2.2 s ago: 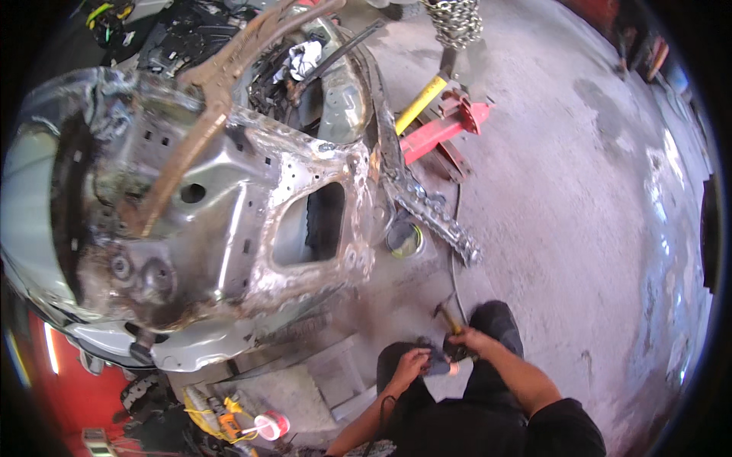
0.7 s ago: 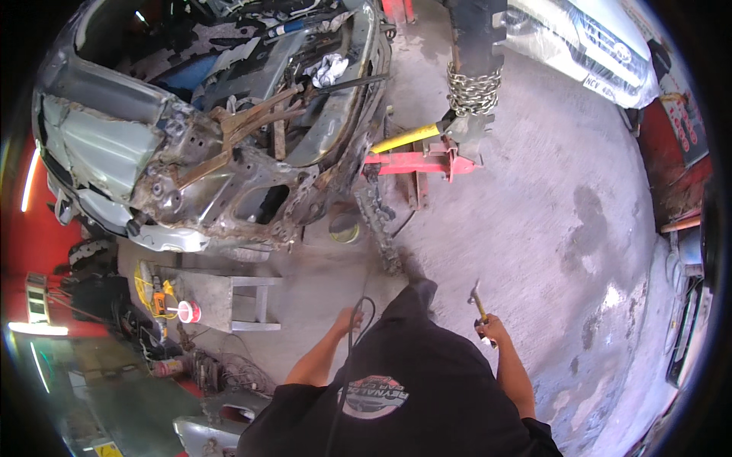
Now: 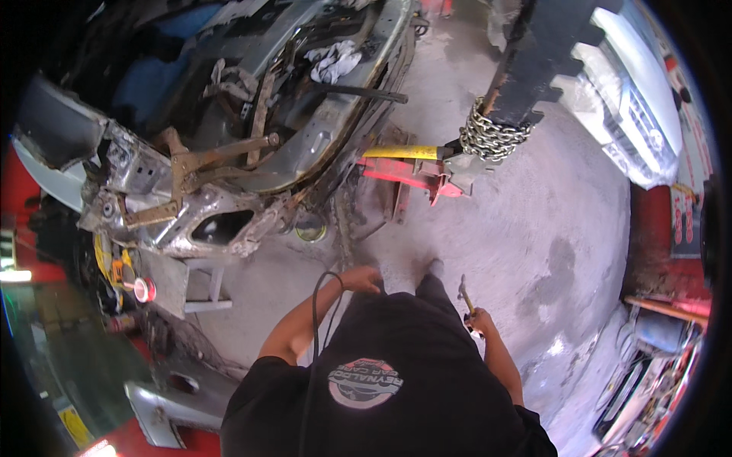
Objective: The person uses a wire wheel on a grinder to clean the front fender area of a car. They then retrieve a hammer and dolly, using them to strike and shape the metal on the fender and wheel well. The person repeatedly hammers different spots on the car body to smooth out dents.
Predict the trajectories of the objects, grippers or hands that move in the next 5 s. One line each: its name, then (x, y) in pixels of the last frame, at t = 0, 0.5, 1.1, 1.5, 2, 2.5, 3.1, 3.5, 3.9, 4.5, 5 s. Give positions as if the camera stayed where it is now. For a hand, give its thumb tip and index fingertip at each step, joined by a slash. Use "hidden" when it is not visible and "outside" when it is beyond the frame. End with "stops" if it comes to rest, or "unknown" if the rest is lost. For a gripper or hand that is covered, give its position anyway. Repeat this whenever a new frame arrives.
hammer with yellow and black handle: (469, 304) (478, 248) (419, 249) (393, 261) (374, 247) (373, 250) (373, 246) (378, 238) (378, 242) stops
left hand: (377, 290)/(380, 281) (425, 328)/(429, 323) (472, 305)/(474, 301) (362, 262)/(358, 259) (255, 212)/(236, 217) (249, 214)/(231, 219) (241, 215)/(220, 219) (233, 216)/(212, 218) (253, 211)/(230, 214) stops
right hand: (465, 322)/(472, 316) (491, 260)/(492, 255) (438, 263)/(435, 255) (408, 262)/(405, 259) (381, 245)/(377, 242) (378, 249)/(374, 247) (376, 245)/(373, 243) (381, 239)/(380, 237) (380, 243)/(376, 240) stops

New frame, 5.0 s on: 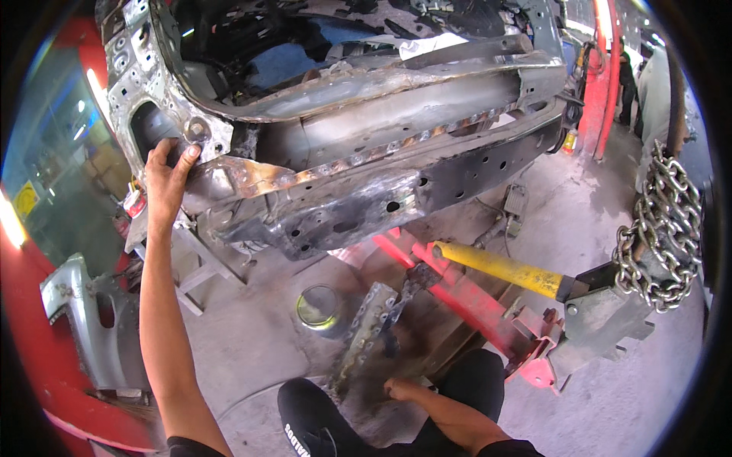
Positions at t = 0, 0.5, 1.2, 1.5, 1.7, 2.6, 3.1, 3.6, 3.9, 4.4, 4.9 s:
left hand: (197, 147)/(177, 143) (201, 152)/(177, 142) (205, 152)/(184, 142) (201, 150)/(182, 144) (203, 150)/(184, 144) (213, 156)/(184, 147) stops
right hand: (391, 394)/(386, 393) (379, 395)/(375, 394) (372, 395)/(370, 394) (375, 395)/(372, 395) (377, 395)/(373, 394) (381, 395)/(377, 392) (386, 394)/(381, 392) (388, 393)/(383, 393) (384, 393)/(379, 392) stops

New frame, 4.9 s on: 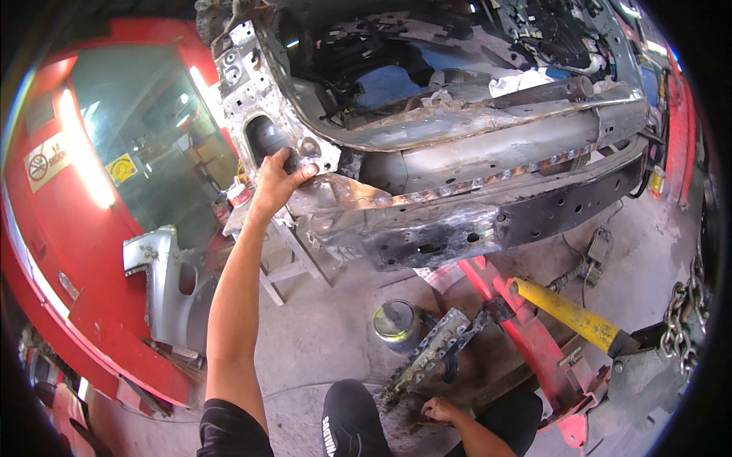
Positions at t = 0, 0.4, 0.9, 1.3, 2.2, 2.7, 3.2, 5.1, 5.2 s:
left hand: (318, 171)/(294, 162) (317, 172)/(291, 157) (312, 170)/(277, 152) (319, 170)/(291, 159) (326, 171)/(297, 153) (326, 172)/(298, 154) (326, 170)/(298, 154) (311, 169)/(285, 152) (311, 169)/(285, 152)
right hand: (426, 414)/(421, 413) (426, 411)/(421, 410) (423, 411)/(418, 410) (429, 413)/(424, 411) (435, 412)/(430, 411) (440, 411)/(431, 409) (441, 412)/(431, 410) (432, 420)/(425, 419) (432, 420)/(425, 419)

